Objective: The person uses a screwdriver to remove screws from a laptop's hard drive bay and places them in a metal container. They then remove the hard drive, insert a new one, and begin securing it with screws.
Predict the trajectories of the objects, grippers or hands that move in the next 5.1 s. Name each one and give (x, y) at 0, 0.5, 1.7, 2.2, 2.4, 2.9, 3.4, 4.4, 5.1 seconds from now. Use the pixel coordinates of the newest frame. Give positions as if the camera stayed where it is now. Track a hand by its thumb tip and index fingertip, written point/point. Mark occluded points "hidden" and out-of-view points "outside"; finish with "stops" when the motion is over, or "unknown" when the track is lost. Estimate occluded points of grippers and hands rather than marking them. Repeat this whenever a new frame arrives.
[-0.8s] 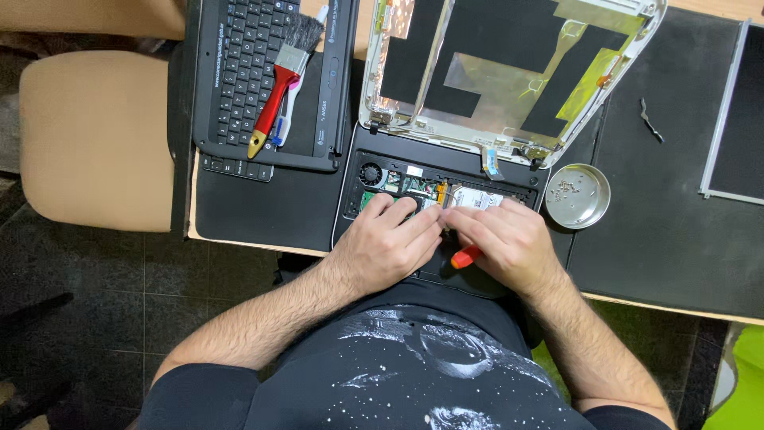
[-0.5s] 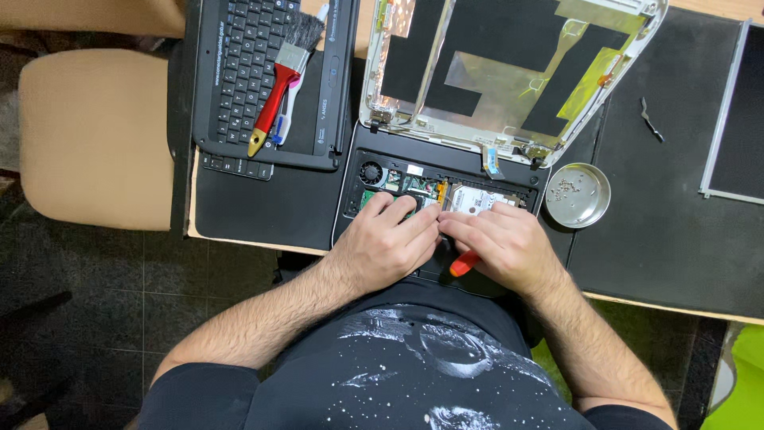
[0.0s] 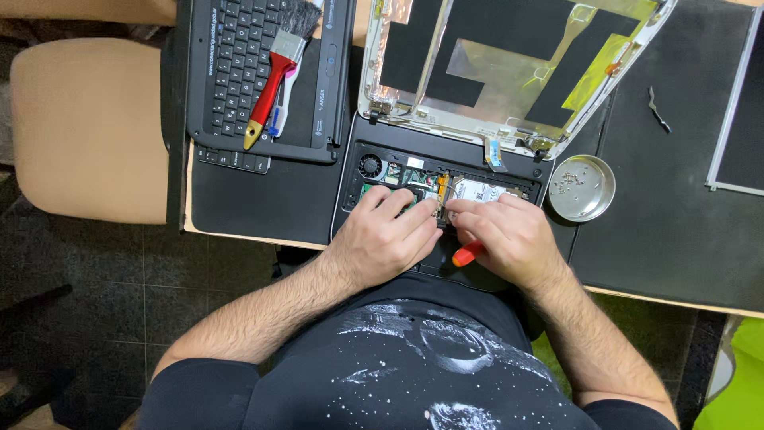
red and orange screwdriver: (469, 252) (469, 251) (472, 243) (471, 242) (471, 243) (480, 266) (673, 195) (649, 185) (702, 198)
left hand: (441, 226)/(434, 220) (442, 226)/(434, 221) (444, 230)/(437, 222) (444, 227)/(434, 223) (444, 227)/(432, 223) (448, 234)/(441, 229) (432, 232)/(395, 248) (343, 187)/(344, 185) (431, 221)/(428, 194)
right hand: (461, 222)/(452, 220) (459, 222)/(453, 221) (464, 213)/(453, 206) (462, 211)/(450, 205) (463, 211)/(449, 206) (473, 284)/(479, 261) (670, 198)/(683, 196) (642, 200)/(646, 200) (675, 199)/(711, 196)

